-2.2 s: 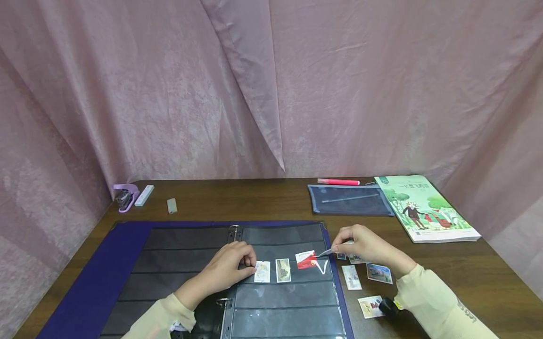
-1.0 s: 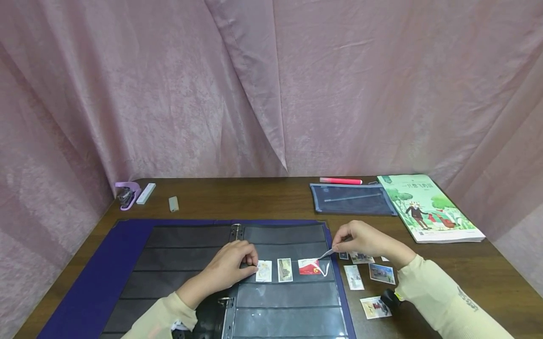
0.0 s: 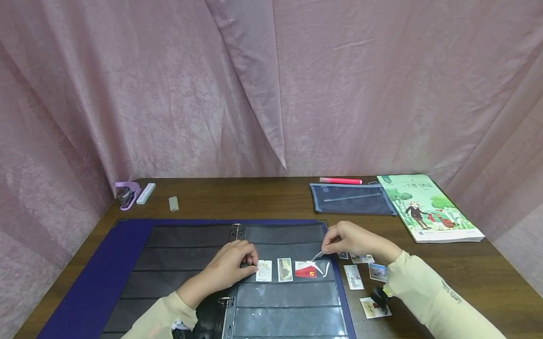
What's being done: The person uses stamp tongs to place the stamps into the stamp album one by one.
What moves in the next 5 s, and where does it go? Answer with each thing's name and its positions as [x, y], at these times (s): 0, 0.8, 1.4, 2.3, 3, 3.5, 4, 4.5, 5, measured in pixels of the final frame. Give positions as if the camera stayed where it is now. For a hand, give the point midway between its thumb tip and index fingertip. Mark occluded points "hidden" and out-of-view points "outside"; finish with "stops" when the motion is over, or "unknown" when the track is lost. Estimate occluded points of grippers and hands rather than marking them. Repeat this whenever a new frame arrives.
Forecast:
metal stamp tongs: [321, 253] [331, 249] [352, 247] [365, 247] [364, 248] [364, 249] [362, 250] [363, 246] [350, 248]
small blue stamp: [344, 255] [344, 255] [344, 255] [344, 255] [344, 255] [344, 255] [341, 256] [340, 252] [328, 254]
left hand: [254, 266] [255, 266] [257, 287] [254, 295] [254, 294] [254, 297] [256, 295] [256, 295] [255, 288]
right hand: [320, 251] [332, 247] [354, 246] [367, 247] [366, 247] [364, 248] [363, 249] [362, 246] [352, 246]

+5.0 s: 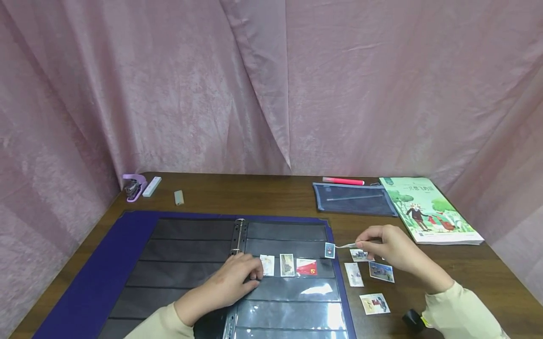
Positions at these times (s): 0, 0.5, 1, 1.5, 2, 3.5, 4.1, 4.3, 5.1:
metal stamp tongs: [351, 246] [326, 252] [303, 258] [293, 264] [290, 272] [314, 259] [345, 253] [356, 250] [378, 247]
small blue stamp: [330, 250] [303, 259] [280, 265] [270, 273] [269, 283] stops
right hand: [353, 244] [326, 252] [302, 259] [293, 266] [291, 272] [314, 260] [347, 253] [358, 250] [378, 248]

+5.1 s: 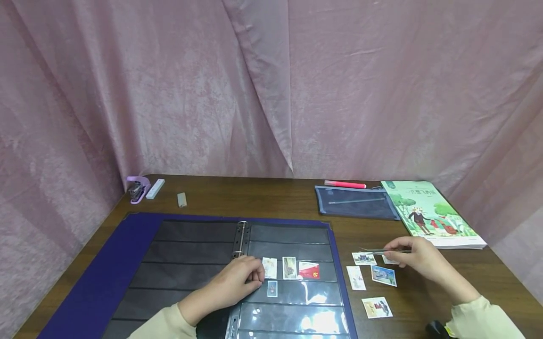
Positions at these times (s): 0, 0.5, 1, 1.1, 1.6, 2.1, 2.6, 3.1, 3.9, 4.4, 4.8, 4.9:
metal stamp tongs: [380, 250] [389, 253] [391, 255] [391, 254] [389, 257] [388, 255] [388, 255] [390, 248] [375, 248] [346, 256] [332, 261] [330, 262]
wide stamp with dark building picture: [364, 259] [364, 259] [364, 259] [364, 259] [364, 259] [363, 260] [362, 260] [363, 250] [345, 250] [317, 263] [303, 270] [301, 272]
right hand: [381, 251] [388, 253] [390, 256] [390, 256] [388, 256] [386, 256] [387, 255] [390, 248] [375, 249] [347, 257] [330, 262] [328, 263]

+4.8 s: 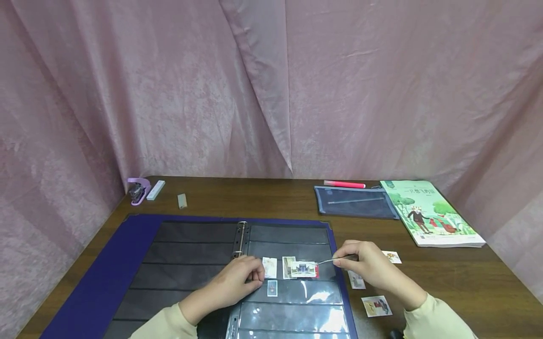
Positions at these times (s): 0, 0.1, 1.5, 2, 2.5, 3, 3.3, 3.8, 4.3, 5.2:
metal stamp tongs: [332, 260] [329, 262] [323, 271] [321, 273] [322, 274] [334, 264] [345, 260] [367, 259] [379, 265] [383, 270]
wide stamp with dark building picture: [303, 269] [300, 271] [296, 285] stops
right hand: [329, 261] [327, 262] [322, 272] [320, 275] [321, 275] [332, 266] [345, 260] [368, 260] [377, 266] [382, 271]

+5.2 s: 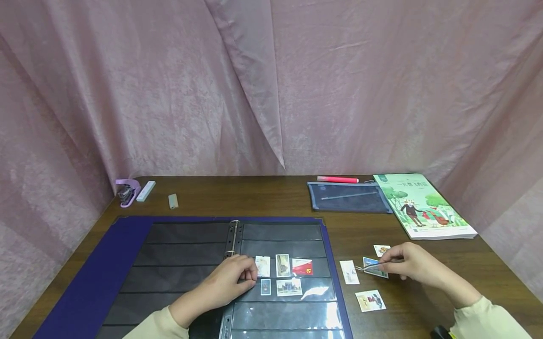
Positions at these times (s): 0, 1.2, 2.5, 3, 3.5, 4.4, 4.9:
metal stamp tongs: [376, 266] [368, 267] [364, 260] [350, 255] [337, 256] [335, 273] [335, 266]
tall white stamp: [350, 272] [346, 277] [341, 264] [327, 259] [314, 260] [314, 280] [314, 282]
right hand: [376, 267] [368, 269] [365, 262] [350, 258] [337, 258] [336, 274] [336, 268]

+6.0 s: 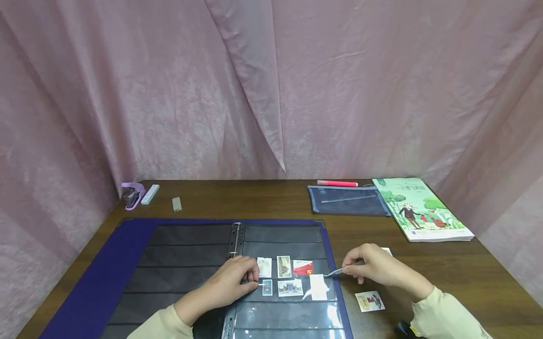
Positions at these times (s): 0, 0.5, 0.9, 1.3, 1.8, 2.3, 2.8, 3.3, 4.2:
metal stamp tongs: [339, 271] [346, 268] [358, 266] [376, 262] [393, 260] [405, 265] [405, 269] [402, 269] [386, 258]
wide blue landscape stamp: [375, 270] [375, 270] [375, 270] [375, 270] [375, 270] [375, 270] [374, 269] [370, 269] [352, 261]
left hand: [255, 282] [255, 284] [258, 304] [258, 314] [258, 315] [258, 315] [258, 313] [258, 313] [255, 305]
right hand: [341, 271] [347, 268] [361, 267] [379, 265] [393, 262] [406, 268] [403, 271] [402, 269] [388, 260]

